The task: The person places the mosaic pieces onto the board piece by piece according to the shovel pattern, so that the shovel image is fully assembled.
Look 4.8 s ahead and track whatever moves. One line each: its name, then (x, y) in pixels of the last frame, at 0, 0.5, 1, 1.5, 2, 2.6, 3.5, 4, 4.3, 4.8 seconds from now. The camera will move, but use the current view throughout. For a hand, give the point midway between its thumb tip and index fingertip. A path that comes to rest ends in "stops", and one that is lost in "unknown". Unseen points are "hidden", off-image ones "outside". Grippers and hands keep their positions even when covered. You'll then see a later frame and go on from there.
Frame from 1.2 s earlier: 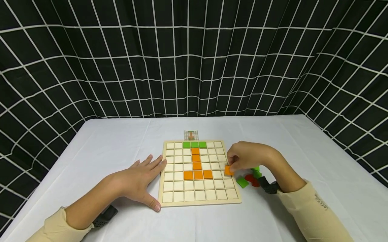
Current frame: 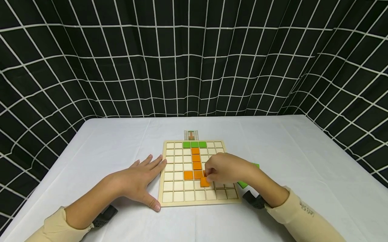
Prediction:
green square tile: (258, 174) (258, 174) (258, 174) (258, 174) (258, 174) hidden hidden hidden (249, 160) (246, 155)
green square tile: (256, 166) (256, 166) (256, 166) (256, 166) hidden hidden (250, 161) (249, 162) (242, 159) (238, 155)
red quarter-circle tile: (257, 183) (257, 183) (257, 183) (257, 183) (257, 183) (257, 183) (257, 183) (255, 175) (254, 171) (247, 165)
right hand: (213, 180) (208, 179) (206, 180) (208, 184) (248, 173) (243, 173) (252, 169) (255, 173) (248, 165) (245, 158)

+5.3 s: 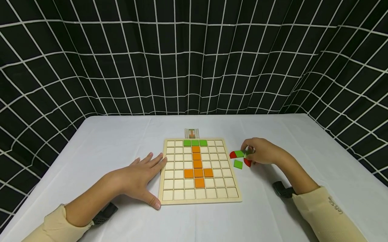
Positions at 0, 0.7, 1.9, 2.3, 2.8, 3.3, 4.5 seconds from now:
green square tile: (247, 153) (247, 158) (214, 174) (204, 177) (191, 179) (189, 184) (189, 183)
right hand: (247, 157) (249, 157) (223, 174) (213, 177) (199, 178) (197, 181) (242, 153)

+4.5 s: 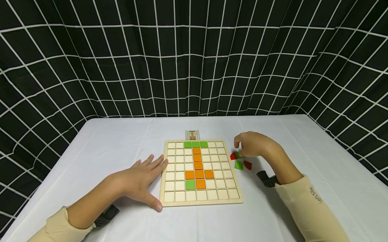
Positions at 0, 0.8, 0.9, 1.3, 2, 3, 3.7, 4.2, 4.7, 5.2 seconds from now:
green square tile: (239, 155) (239, 154) (239, 155) (239, 155) (239, 155) (242, 156) (237, 161) (226, 170) (217, 177) (212, 180)
right hand: (242, 154) (244, 156) (244, 156) (245, 156) (246, 157) (248, 156) (244, 160) (235, 168) (226, 174) (221, 177)

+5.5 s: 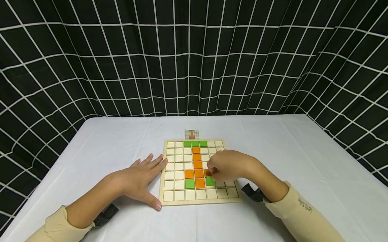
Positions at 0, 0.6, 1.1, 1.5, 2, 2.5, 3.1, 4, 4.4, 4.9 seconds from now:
red quarter-circle tile: (233, 156) (233, 156) (233, 156) (233, 156) (232, 156) (232, 156) (231, 153) (224, 161) (213, 171) (197, 191)
right hand: (219, 178) (220, 179) (235, 165) (243, 157) (238, 156) (237, 156) (239, 156) (232, 164) (222, 173) (207, 191)

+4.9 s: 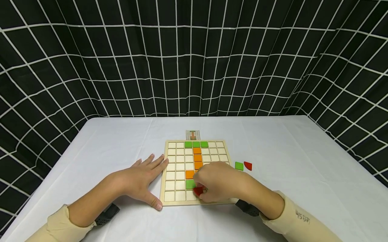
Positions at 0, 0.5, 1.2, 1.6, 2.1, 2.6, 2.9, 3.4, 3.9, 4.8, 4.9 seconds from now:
green square tile: (239, 166) (239, 166) (239, 166) (238, 166) (238, 166) (236, 165) (236, 164) (238, 166) (238, 166) (230, 172) (228, 173)
right hand: (208, 192) (203, 196) (202, 196) (216, 195) (247, 167) (246, 165) (245, 164) (243, 165) (244, 164) (238, 169) (237, 170)

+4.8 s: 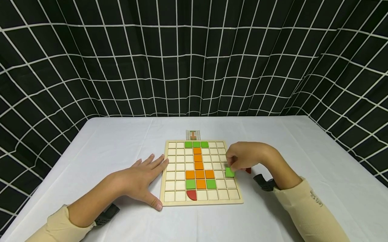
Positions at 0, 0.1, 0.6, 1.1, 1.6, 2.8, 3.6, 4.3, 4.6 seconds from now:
green square tile: (230, 172) (228, 174) (218, 180) (209, 186) (202, 187) (202, 195) stops
red quarter-circle tile: (249, 170) (249, 170) (249, 170) (249, 170) (249, 170) (249, 170) (233, 158) stops
right hand: (238, 169) (237, 170) (225, 177) (216, 184) (210, 185) (244, 165) (241, 156) (242, 159) (242, 160)

